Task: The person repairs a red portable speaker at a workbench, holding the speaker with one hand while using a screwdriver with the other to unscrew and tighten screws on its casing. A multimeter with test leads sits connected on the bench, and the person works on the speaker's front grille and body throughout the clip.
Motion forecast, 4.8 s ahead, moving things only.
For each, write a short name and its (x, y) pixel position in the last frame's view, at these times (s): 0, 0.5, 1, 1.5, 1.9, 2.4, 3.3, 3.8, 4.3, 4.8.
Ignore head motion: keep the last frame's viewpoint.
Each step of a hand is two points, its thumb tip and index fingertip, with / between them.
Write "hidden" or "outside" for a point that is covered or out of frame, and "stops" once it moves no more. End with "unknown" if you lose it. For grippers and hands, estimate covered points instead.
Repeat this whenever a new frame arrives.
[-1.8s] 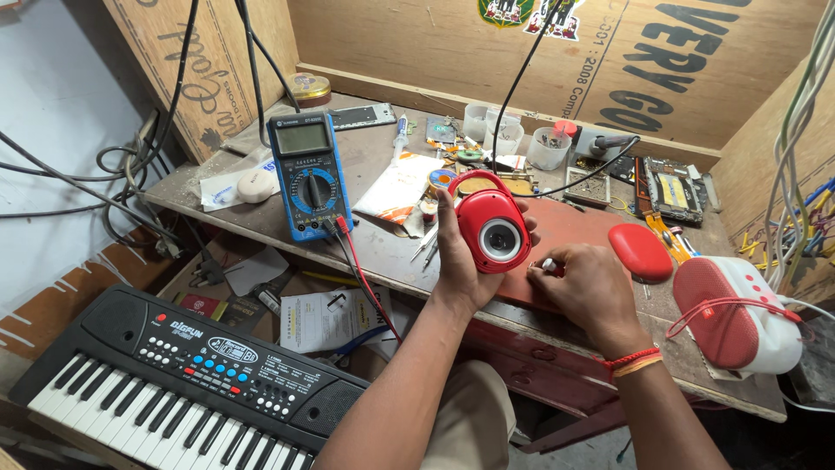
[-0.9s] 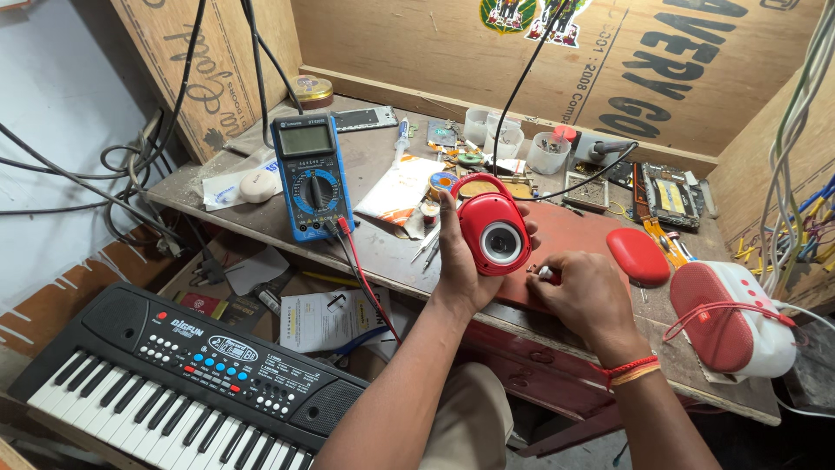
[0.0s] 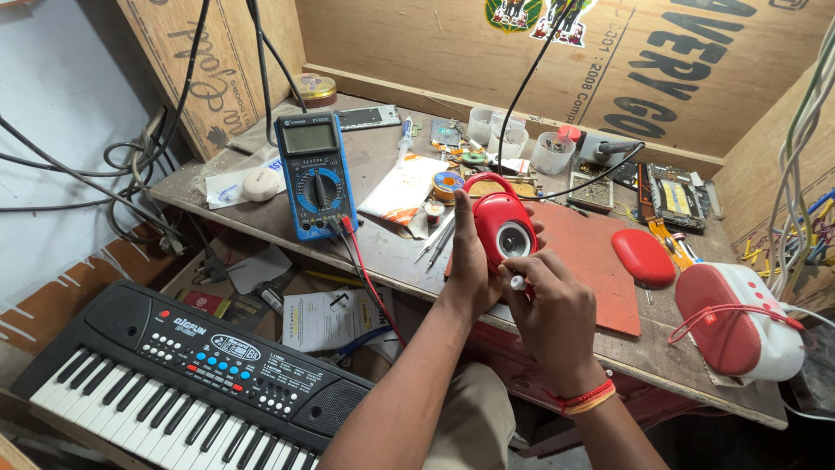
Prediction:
red screwdriver with white cap: (519, 285) (565, 256) (587, 265) (585, 262) (560, 259) (545, 252) (535, 247) (536, 243) (530, 242) (539, 243)
right hand: (504, 273)/(509, 266) (545, 256)/(538, 241) (574, 256)/(598, 234) (576, 272)/(603, 244) (547, 268)/(597, 254) (534, 260)/(575, 245) (525, 256)/(547, 245) (530, 253)/(556, 238) (529, 250)/(547, 241) (527, 245)/(558, 239)

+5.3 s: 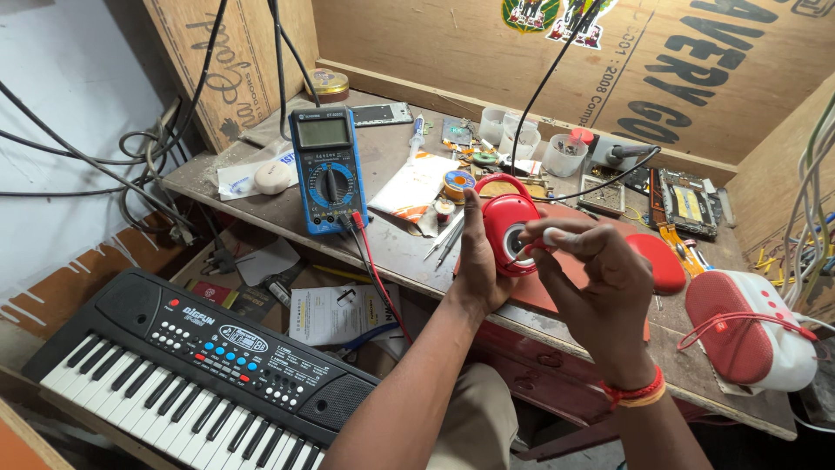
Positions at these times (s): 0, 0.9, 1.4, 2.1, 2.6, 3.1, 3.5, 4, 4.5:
red screwdriver with white cap: (540, 243) (550, 241) (539, 248) (531, 246) (528, 247) (517, 252) (519, 252) (515, 255) (524, 256)
left hand: (457, 193)/(530, 203) (455, 191)/(535, 209) (454, 191)/(532, 205) (452, 190)/(528, 200) (448, 193)/(518, 199) (443, 190)/(524, 212) stops
right hand: (538, 258)/(561, 247) (543, 245)/(569, 238) (535, 250)/(558, 243) (527, 261)/(548, 246) (515, 253)/(541, 246) (500, 256)/(529, 261) (510, 262)/(527, 256) (507, 264)/(524, 259) (511, 266)/(536, 264)

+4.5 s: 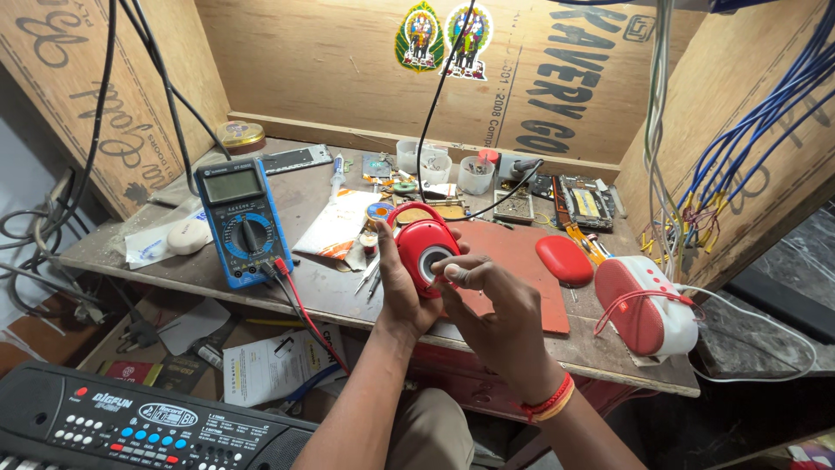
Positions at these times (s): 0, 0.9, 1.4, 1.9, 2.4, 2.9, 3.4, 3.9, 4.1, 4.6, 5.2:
red portable speaker with loop handle: (425, 252) (441, 252) (443, 253) (444, 253) (441, 251) (439, 250) stops
red screwdriver with white cap: (449, 274) (498, 291) (485, 286) (479, 284) (467, 268) (465, 264) (457, 267) (465, 263) (453, 267) stops
left hand: (367, 222)/(451, 231) (384, 222)/(463, 229) (388, 223)/(467, 231) (389, 223)/(466, 231) (388, 221)/(464, 228) (383, 223)/(458, 228) stops
right hand: (439, 285)/(460, 280) (501, 299)/(535, 291) (487, 295)/(516, 287) (481, 294)/(506, 287) (465, 279)/(485, 265) (451, 269)/(475, 261) (444, 275)/(464, 267) (450, 263)/(477, 263) (453, 280)/(463, 265) (444, 286)/(452, 268) (439, 279)/(457, 260)

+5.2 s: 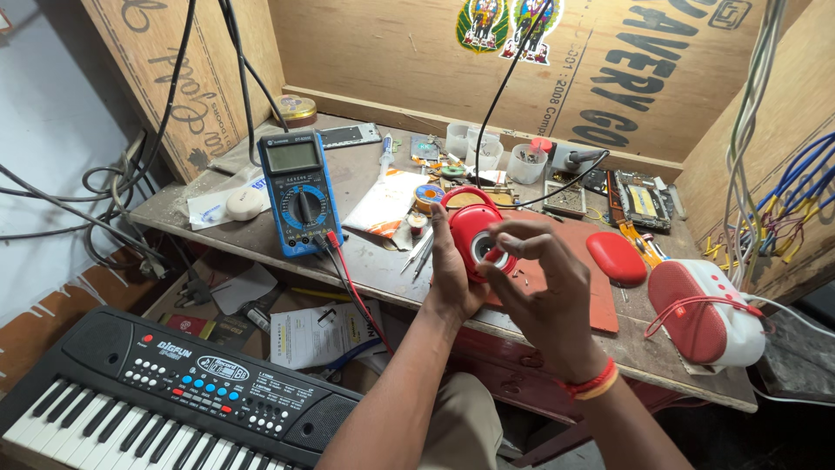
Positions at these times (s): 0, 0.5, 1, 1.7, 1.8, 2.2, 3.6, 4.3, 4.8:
red screwdriver with white cap: (496, 253) (510, 254) (504, 257) (509, 257) (505, 257) (497, 262) (597, 240) (531, 264) (565, 226)
left hand: (424, 208)/(490, 208) (424, 207)/(501, 218) (423, 207)/(502, 218) (422, 206)/(498, 217) (419, 204)/(498, 216) (421, 206)/(500, 218) (419, 205)/(499, 212) (427, 206)/(503, 214) (436, 204)/(514, 217)
right hand: (485, 266)/(506, 248) (490, 257)/(520, 252) (492, 260)/(515, 257) (495, 263)/(519, 255) (490, 264)/(517, 255) (488, 268)/(504, 264) (597, 246)/(603, 218) (525, 269)/(521, 258) (547, 228)/(548, 227)

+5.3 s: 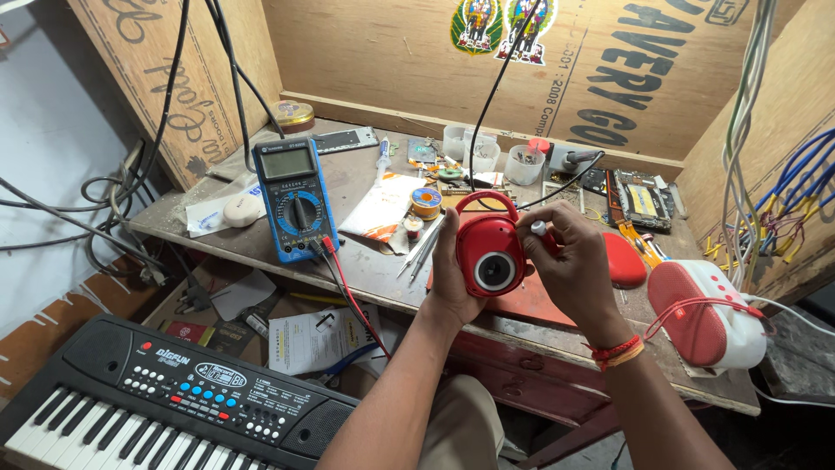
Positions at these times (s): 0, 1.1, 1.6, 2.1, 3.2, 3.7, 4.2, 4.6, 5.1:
red portable speaker with loop handle: (489, 249) (479, 241) (476, 237) (468, 239) (488, 250) (497, 257) (497, 260) (491, 254) (489, 252)
red screwdriver with white cap: (540, 232) (602, 261) (611, 274) (541, 273) (539, 230) (563, 219) (567, 230) (588, 216) (585, 230)
left hand: (441, 211)/(510, 220) (426, 204)/(501, 215) (425, 199)/(499, 214) (411, 206)/(486, 212) (441, 208)/(513, 222) (461, 214)/(524, 233) (461, 213)/(526, 237) (448, 207)/(516, 225) (444, 207)/(513, 225)
right hand: (521, 233)/(522, 227) (576, 258)/(569, 257) (584, 272)/(579, 275) (530, 279)/(537, 277) (519, 230)/(520, 228) (529, 237)/(541, 239) (534, 238)/(537, 242) (578, 213)/(575, 194) (583, 228)/(637, 228)

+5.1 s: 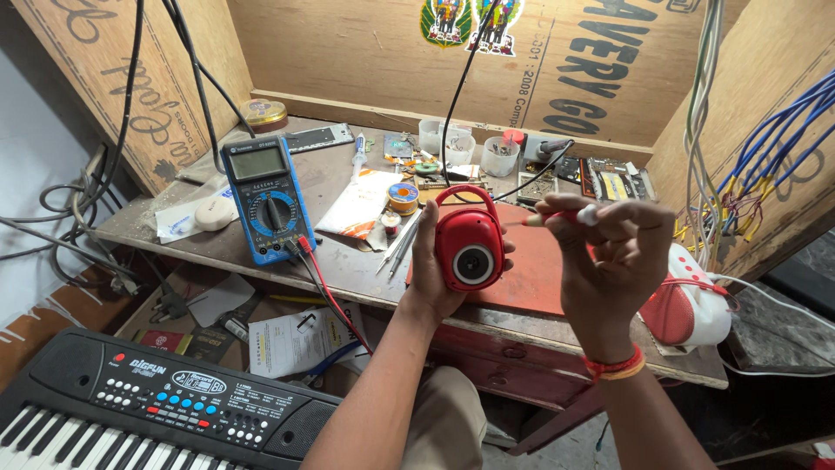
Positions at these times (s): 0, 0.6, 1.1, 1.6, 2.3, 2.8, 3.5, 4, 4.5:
red screwdriver with white cap: (558, 218) (548, 226) (545, 224) (517, 229) (515, 229) (524, 196) (529, 198) (518, 200) (525, 198)
right hand: (557, 217)/(607, 214) (546, 227)/(592, 226) (542, 226)/(586, 226) (516, 238)/(536, 235) (501, 230)/(533, 238) (524, 202)/(547, 194) (516, 197)/(553, 194) (501, 205)/(532, 200) (511, 198)/(543, 193)

